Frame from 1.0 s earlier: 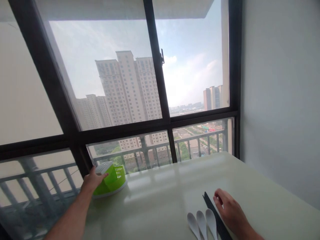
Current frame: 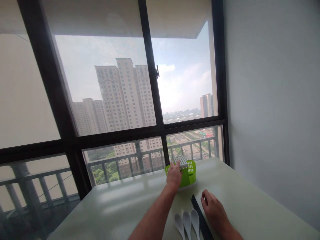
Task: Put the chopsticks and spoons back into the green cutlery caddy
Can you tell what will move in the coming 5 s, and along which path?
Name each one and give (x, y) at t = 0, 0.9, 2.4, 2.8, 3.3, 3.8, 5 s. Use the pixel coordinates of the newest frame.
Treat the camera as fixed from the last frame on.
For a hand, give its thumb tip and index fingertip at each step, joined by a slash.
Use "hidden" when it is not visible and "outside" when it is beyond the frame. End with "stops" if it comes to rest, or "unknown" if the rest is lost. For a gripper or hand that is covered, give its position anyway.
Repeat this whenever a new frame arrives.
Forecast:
green cutlery caddy: (184, 173) (177, 175) stops
pair of black chopsticks: (203, 219) (203, 219) (209, 233) (208, 231) (209, 225) (210, 220) (163, 201)
left hand: (180, 172)/(178, 160) (157, 205)/(155, 220) (159, 204)/(153, 217) (159, 204)/(153, 217) (159, 204)/(154, 217) (160, 204)/(155, 218) (168, 217)/(169, 221)
right hand: (203, 198)/(203, 201) (206, 206)/(209, 212) (207, 220)/(210, 223) (208, 219)/(210, 223) unknown

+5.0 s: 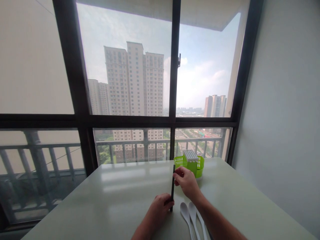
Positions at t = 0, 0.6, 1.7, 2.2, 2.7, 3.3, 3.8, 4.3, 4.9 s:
pair of black chopsticks: (173, 188) (184, 145) hidden (185, 154) stops
pair of black chopsticks: (207, 217) (207, 217) (207, 217) (207, 217) (208, 214) (210, 211) (188, 172) (174, 189) (178, 170)
left hand: (172, 203)/(173, 207) (166, 191)/(166, 189) (167, 194)/(168, 196) (167, 193)/(169, 195) (167, 193)/(167, 194) (167, 194)/(168, 195) (171, 195)/(172, 189) (171, 202)/(172, 207) (170, 199)/(171, 191)
right hand: (174, 173)/(174, 175) (186, 135)/(186, 137) unknown

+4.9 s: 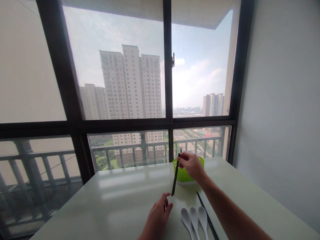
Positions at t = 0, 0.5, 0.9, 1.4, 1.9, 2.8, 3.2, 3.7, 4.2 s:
pair of black chopsticks: (176, 175) (179, 155) (179, 158) stops
pair of black chopsticks: (207, 216) (207, 216) (207, 216) (207, 216) (209, 217) (178, 184) (172, 195) (172, 193) (179, 153)
left hand: (170, 204)/(171, 196) (169, 205)/(172, 204) (169, 205)/(172, 204) (170, 204)/(172, 204) (169, 202)/(170, 203) (175, 207)/(171, 192) (174, 213)/(175, 217) (174, 213)/(175, 213) (171, 205)/(172, 212)
right hand: (177, 158)/(178, 160) (179, 145)/(178, 146) (178, 150)/(179, 152) (188, 151)/(189, 154) (205, 202)/(203, 200) (180, 179)/(180, 181) (174, 188)/(176, 189) (171, 176)/(173, 180) (180, 143)/(179, 145)

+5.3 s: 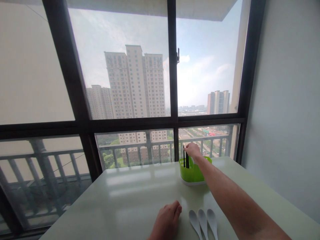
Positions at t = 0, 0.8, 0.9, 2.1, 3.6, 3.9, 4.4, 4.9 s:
white spoon: (213, 223) (213, 223) (212, 222) (188, 157) (191, 165) stops
white spoon: (203, 223) (203, 223) (203, 223) (203, 223) (203, 222) (209, 198) (191, 154) (188, 163)
right hand: (184, 147)/(186, 151) (209, 210)/(206, 207) (209, 208)/(208, 206) (192, 154)/(189, 155) (203, 213)/(199, 210) (206, 184)/(206, 183) (198, 149)/(197, 151) (190, 161)/(189, 165)

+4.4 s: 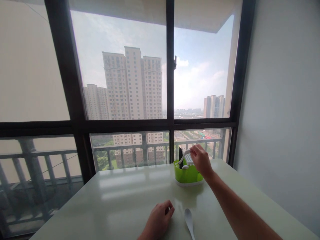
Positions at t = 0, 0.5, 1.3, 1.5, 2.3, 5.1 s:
green cutlery caddy: (188, 173) (188, 173) (188, 173) (188, 173) (188, 173) (214, 162)
white spoon: (185, 155) (182, 165) (213, 155) stops
white spoon: (190, 223) (190, 223) (190, 223) (188, 221) (183, 155) (214, 154)
right hand: (191, 151)/(190, 153) (184, 163)/(182, 166) (191, 183)/(187, 182) (188, 217)/(181, 205) (188, 150)/(186, 151) (214, 151)/(215, 149)

